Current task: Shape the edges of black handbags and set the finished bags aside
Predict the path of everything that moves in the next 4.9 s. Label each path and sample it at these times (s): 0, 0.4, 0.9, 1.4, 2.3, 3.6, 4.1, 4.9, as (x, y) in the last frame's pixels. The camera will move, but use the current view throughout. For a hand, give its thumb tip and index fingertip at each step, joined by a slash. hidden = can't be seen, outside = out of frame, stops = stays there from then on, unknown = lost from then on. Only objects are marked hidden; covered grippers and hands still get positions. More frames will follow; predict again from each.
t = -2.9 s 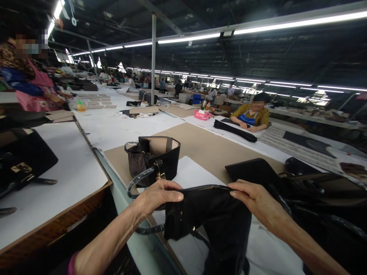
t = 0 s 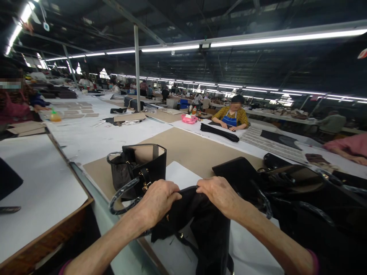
black handbag with wrapped handles: (198, 225) (200, 221) (213, 224) (213, 226) (212, 225) (207, 225) (218, 237) (203, 203)
left hand: (178, 195)/(173, 205) (177, 191)/(181, 190) (194, 187)/(203, 188) (208, 187)/(211, 189) (206, 187)/(208, 193) (187, 187)/(188, 193) (174, 183)/(179, 181) (178, 191)/(183, 171)
right hand: (195, 187)/(205, 195) (195, 185)/(203, 193) (222, 201)/(219, 197) (225, 196)/(222, 199) (218, 194)/(221, 198) (197, 187)/(205, 194) (200, 193)/(204, 196) unknown

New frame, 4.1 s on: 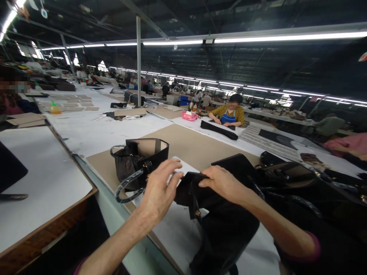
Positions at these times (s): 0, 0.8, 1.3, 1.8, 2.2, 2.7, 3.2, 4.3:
black handbag with wrapped handles: (218, 222) (204, 192) (215, 218) (220, 228) (222, 226) (221, 222) (220, 219) (218, 217)
left hand: (179, 173)/(184, 171) (182, 182)/(186, 164) (199, 195)/(215, 179) (219, 202)/(226, 204) (218, 202)/(219, 207) (212, 190)/(215, 195) (212, 188)/(214, 190) (210, 187)/(212, 189)

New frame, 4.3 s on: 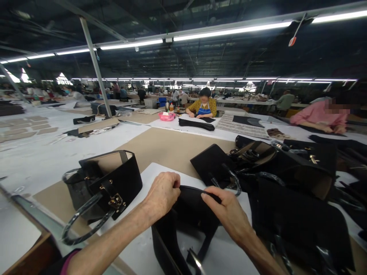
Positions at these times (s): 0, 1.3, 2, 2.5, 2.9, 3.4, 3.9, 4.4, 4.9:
black handbag with wrapped handles: (183, 225) (188, 215) (182, 234) (184, 224) (187, 224) (185, 222) (188, 222) (186, 221) (185, 222)
left hand: (175, 192)/(176, 194) (196, 263)/(190, 234) (166, 207)/(171, 188) (177, 188)/(180, 183) (179, 184)/(181, 184) (178, 179)/(179, 183) (178, 179)/(183, 179) (180, 181)/(186, 180) (182, 181)/(188, 183)
right hand: (205, 194)/(202, 199) (195, 180)/(200, 185) (201, 198)/(204, 207) (203, 195)/(206, 204) (204, 195)/(207, 204) (204, 195)/(207, 205) (197, 189)/(201, 193) (193, 185)/(195, 192) (188, 183)/(191, 185)

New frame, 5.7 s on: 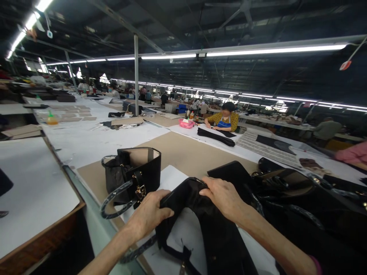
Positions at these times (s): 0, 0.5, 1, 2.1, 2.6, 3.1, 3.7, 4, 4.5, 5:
black handbag with wrapped handles: (204, 228) (205, 228) (205, 237) (205, 240) (205, 246) (203, 245) (209, 248) (208, 250) (206, 254) (202, 260)
left hand: (170, 215)/(173, 210) (173, 214)/(175, 208) (176, 221)/(171, 218) (178, 207)/(170, 220) (173, 216)/(168, 232) (192, 205)/(188, 210) (186, 198)/(181, 209) (187, 202)/(186, 200) (197, 196)/(191, 201) (166, 249)/(151, 254)
right hand: (202, 190)/(204, 189) (194, 184)/(193, 183) (204, 196)/(205, 202) (204, 197)/(212, 208) (200, 199)/(208, 210) (198, 198)/(200, 207) (194, 202)/(199, 199) (206, 209)/(207, 206) (200, 198)/(207, 203) (195, 203)/(189, 197)

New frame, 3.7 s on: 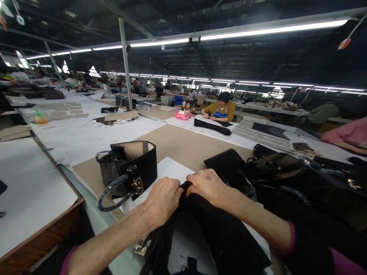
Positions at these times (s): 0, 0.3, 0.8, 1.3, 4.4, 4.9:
black handbag with wrapped handles: (204, 231) (202, 232) (200, 236) (196, 241) hidden hidden
left hand: (181, 187)/(177, 197) (182, 190)/(181, 188) (191, 184)/(187, 189) (160, 235)/(147, 240) unknown
right hand: (189, 190)/(195, 187) (200, 196)/(202, 193) (196, 186)/(202, 190) (190, 191)/(184, 185) unknown

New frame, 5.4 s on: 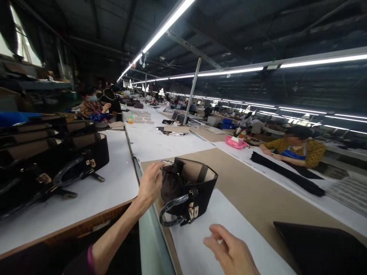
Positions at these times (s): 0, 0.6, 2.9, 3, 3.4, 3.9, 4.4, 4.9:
black handbag with tan interior: (187, 189) (190, 193) outside outside outside outside outside outside
left hand: (160, 174)/(166, 166) (173, 174)/(178, 171) outside outside (261, 244)/(277, 247) (257, 246)/(274, 256) (280, 257)/(275, 259) (271, 243)/(269, 245)
right hand: (204, 228)/(206, 225) (214, 203)/(212, 209) outside outside outside outside outside outside

